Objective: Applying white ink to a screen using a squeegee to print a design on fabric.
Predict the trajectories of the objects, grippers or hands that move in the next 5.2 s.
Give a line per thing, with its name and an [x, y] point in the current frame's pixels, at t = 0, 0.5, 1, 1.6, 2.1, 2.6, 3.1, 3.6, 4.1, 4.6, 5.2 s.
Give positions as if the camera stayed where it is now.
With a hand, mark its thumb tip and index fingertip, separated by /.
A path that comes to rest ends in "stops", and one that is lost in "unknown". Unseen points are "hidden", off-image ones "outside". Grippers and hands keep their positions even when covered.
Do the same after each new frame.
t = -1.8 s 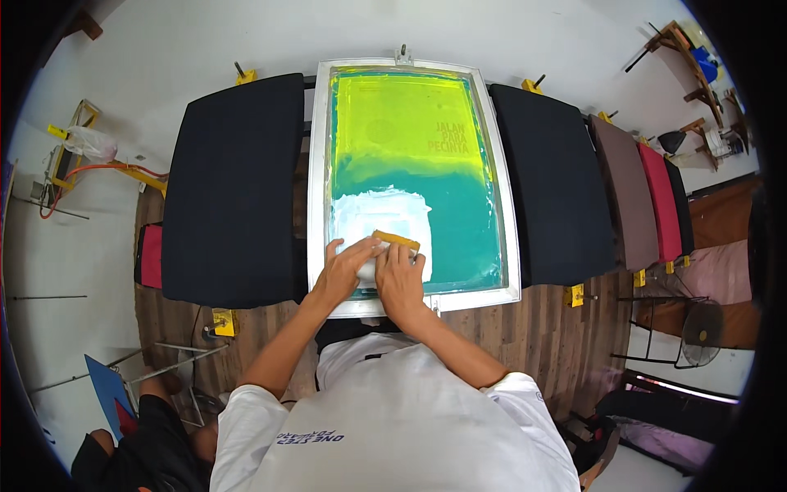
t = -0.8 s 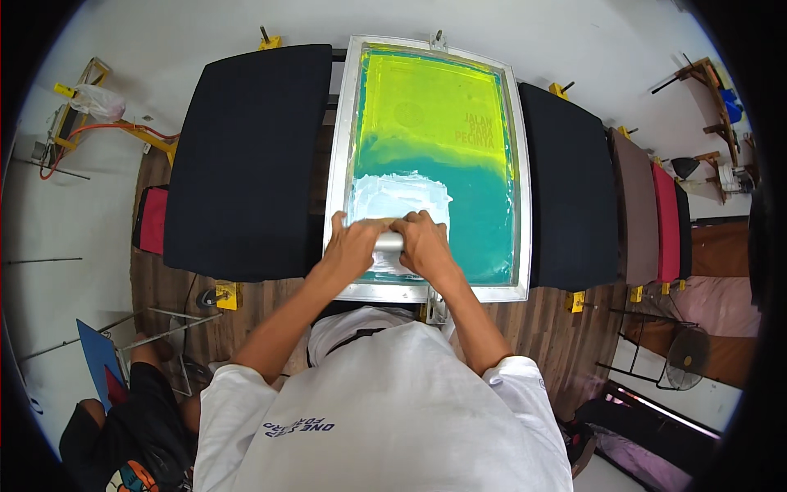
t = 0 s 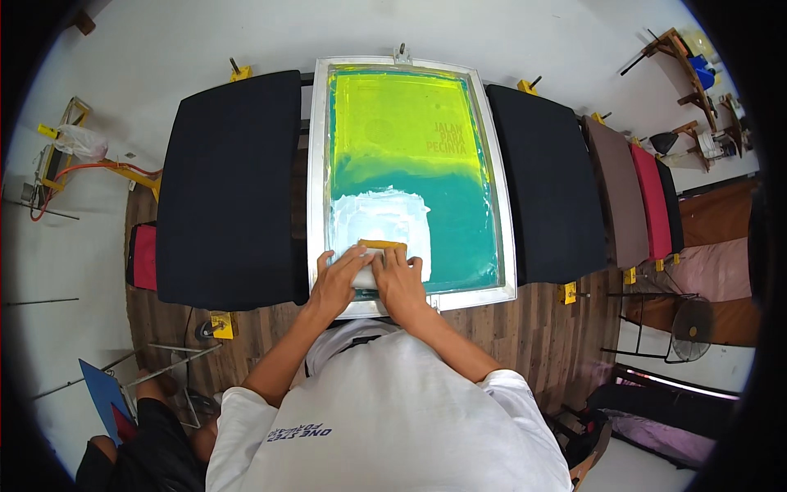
metal squeegee with yellow blade: [378, 260] [364, 248] [387, 257] [395, 227] [391, 264] [391, 294] [380, 275] [382, 261] [376, 243] [380, 241] [381, 228]
left hand: [347, 281]/[368, 255] [345, 271]/[360, 246] [370, 275]/[382, 253] [374, 230]/[393, 222] [366, 274]/[387, 252] [368, 311]/[383, 285] [360, 288]/[375, 270] [358, 278]/[379, 257] [352, 260]/[373, 237] [358, 251]/[380, 230] [361, 238]/[379, 222]
right hand: [384, 275]/[379, 256] [388, 274]/[369, 244] [406, 281]/[390, 251] [414, 242]/[402, 224] [410, 273]/[396, 255] [408, 308]/[394, 285] [401, 284]/[386, 267] [401, 278]/[388, 258] [399, 257]/[384, 239] [407, 249]/[389, 231] [404, 236]/[387, 219]

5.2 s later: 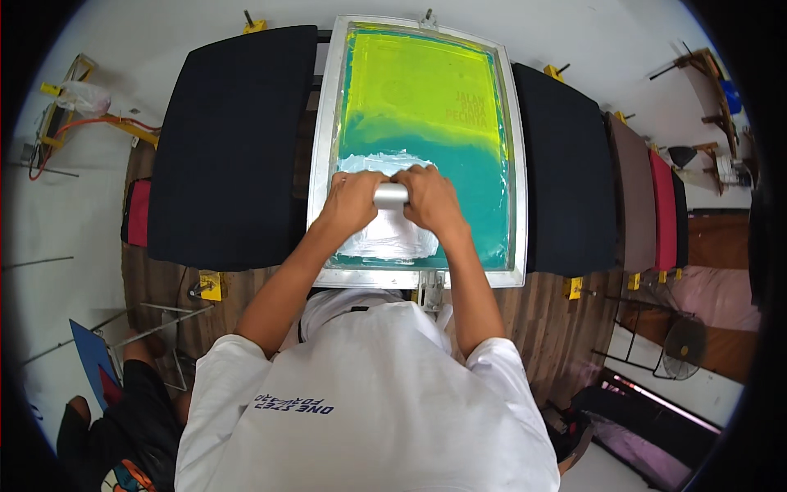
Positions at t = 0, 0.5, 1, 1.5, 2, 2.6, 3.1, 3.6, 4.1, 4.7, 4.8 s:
metal squeegee with yellow blade: [390, 193] [388, 263] [393, 257] [391, 218] [389, 214] [390, 181] [385, 249] [389, 230] [386, 217] [385, 178] [385, 179]
left hand: [367, 202]/[389, 187] [363, 273]/[386, 249] [369, 268]/[386, 247] [367, 230]/[386, 211] [362, 232]/[386, 208] [366, 191]/[382, 179] [364, 255]/[383, 238] [363, 242]/[384, 223] [365, 224]/[383, 210] [366, 185]/[381, 175] [364, 185]/[383, 174]
right hand: [414, 205]/[397, 185] [407, 274]/[397, 249] [411, 280]/[397, 246] [409, 236]/[399, 211] [409, 229]/[398, 211] [404, 195]/[397, 179] [402, 262]/[396, 241] [408, 245]/[397, 224] [408, 232]/[397, 212] [405, 190]/[394, 177] [404, 191]/[394, 177]

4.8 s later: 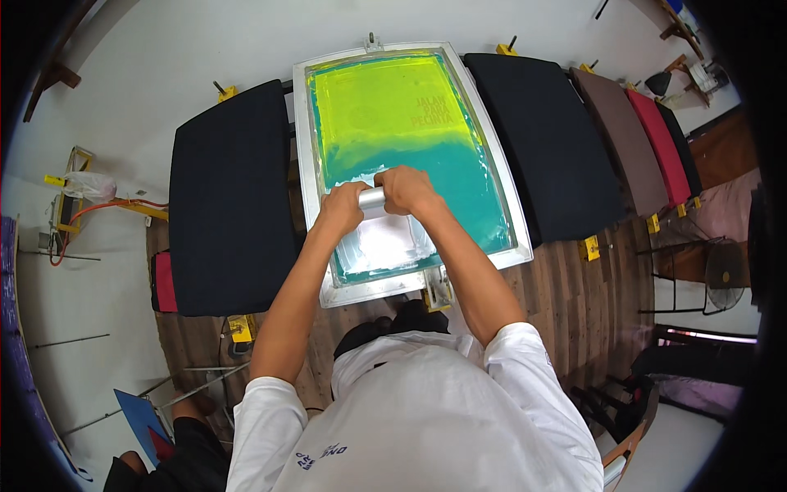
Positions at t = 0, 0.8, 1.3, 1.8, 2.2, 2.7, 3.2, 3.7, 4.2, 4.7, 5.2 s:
metal squeegee with yellow blade: [371, 197] [390, 261] [400, 256] stops
left hand: [354, 208]/[369, 193] [370, 273]/[386, 249] [368, 270]/[383, 251] [369, 272]/[384, 252] [378, 276]/[383, 253] [374, 281]/[382, 254] [381, 278]/[388, 254] [380, 277]/[387, 252] unknown
right hand: [392, 203]/[380, 193] [412, 267]/[398, 248] [452, 297]/[462, 282] [446, 290]/[444, 294] [445, 292]/[445, 296] [446, 289]/[448, 298] [449, 283]/[452, 293] [450, 278]/[451, 288] [449, 276]/[451, 284] stops

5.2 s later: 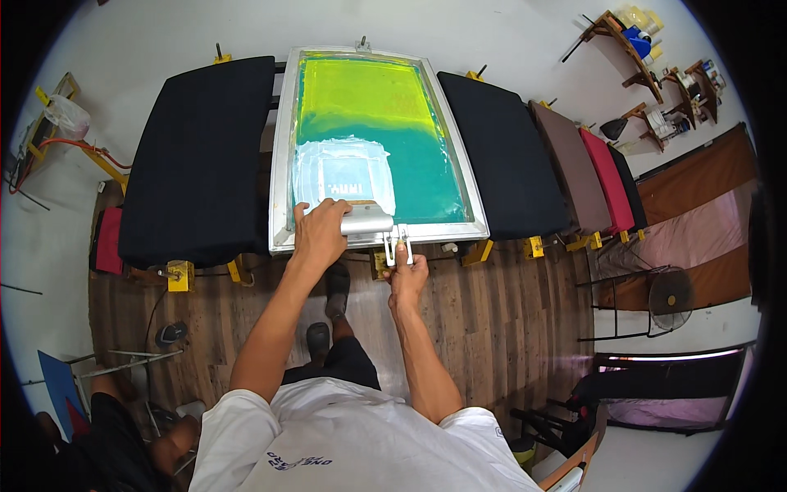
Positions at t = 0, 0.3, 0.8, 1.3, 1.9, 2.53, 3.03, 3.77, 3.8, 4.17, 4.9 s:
metal squeegee with yellow blade: [362, 219] [361, 219] [360, 218] [358, 221] [350, 217] [343, 188] [346, 187] [347, 214] [348, 206] [348, 202] [366, 192]
left hand: [333, 235]/[347, 210] [333, 234]/[346, 209] [334, 231]/[346, 209] [333, 236]/[346, 214] [331, 222]/[344, 212] [322, 194]/[339, 178] [326, 193]/[342, 182] [325, 227]/[342, 207] [327, 217]/[344, 199] [326, 215]/[343, 196] [346, 200]/[362, 186]
right hand: [401, 242]/[402, 258] [401, 240]/[402, 256] [399, 241]/[402, 258] [403, 251]/[398, 270] [371, 228]/[360, 209] [362, 194]/[351, 177] [365, 192]/[354, 176] [367, 221]/[354, 205] [369, 214]/[356, 198] [369, 221]/[355, 198] [387, 203]/[374, 184]

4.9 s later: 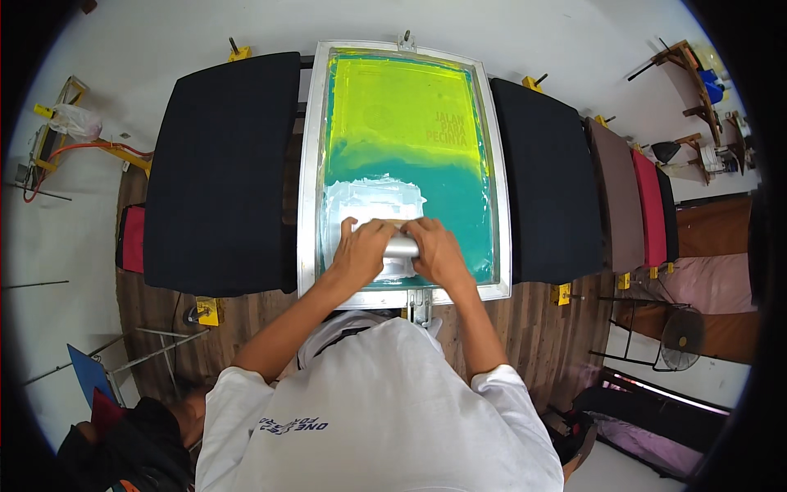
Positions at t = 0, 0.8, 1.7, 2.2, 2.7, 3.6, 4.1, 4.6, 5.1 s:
metal squeegee with yellow blade: [397, 241] [374, 238] [375, 285] [376, 242] [373, 219] [376, 224] [376, 288] [375, 227] [374, 240]
left hand: [375, 249]/[393, 234] [347, 257]/[370, 231] [349, 299]/[370, 274] [352, 254]/[372, 237] [350, 233]/[370, 213] [354, 234]/[372, 215] [350, 303]/[371, 276] [349, 237]/[369, 210] [347, 253]/[368, 227]
right hand: [418, 254]/[406, 234] [399, 258]/[384, 234] [397, 303]/[382, 273] [397, 260]/[384, 233] [396, 234]/[381, 216] [394, 231]/[385, 217] [397, 299]/[386, 279] [393, 235]/[381, 217] [391, 251]/[379, 229]

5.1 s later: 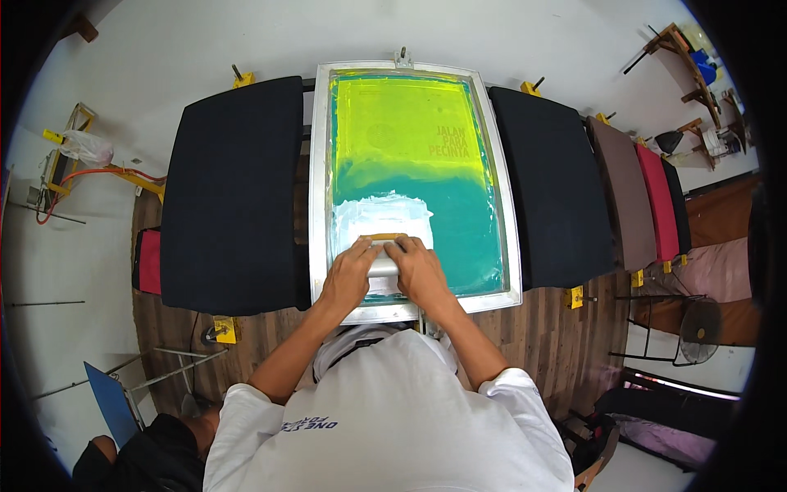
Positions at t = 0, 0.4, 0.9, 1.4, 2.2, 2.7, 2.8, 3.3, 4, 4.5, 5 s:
metal squeegee with yellow blade: [384, 256] [384, 258] [385, 268] [385, 269] [385, 278] [387, 282] [387, 285] [389, 289] [390, 297] [390, 302] [385, 243]
left hand: [358, 270]/[377, 243] [359, 274]/[378, 247] [363, 281]/[382, 257] [362, 288]/[379, 260] [360, 295]/[380, 268] [360, 299]/[380, 272] [361, 301]/[381, 273] [366, 303]/[382, 280] [364, 315]/[383, 286] [365, 321]/[384, 292] [364, 250]/[383, 233]
right hand: [401, 265]/[389, 245] [404, 270]/[390, 249] [407, 277]/[392, 254] [404, 279]/[392, 260] [405, 287]/[393, 268] [406, 291]/[393, 270] [407, 294]/[393, 273] [409, 302]/[395, 278] [408, 308]/[395, 286] [409, 310]/[396, 292] [405, 248]/[391, 234]

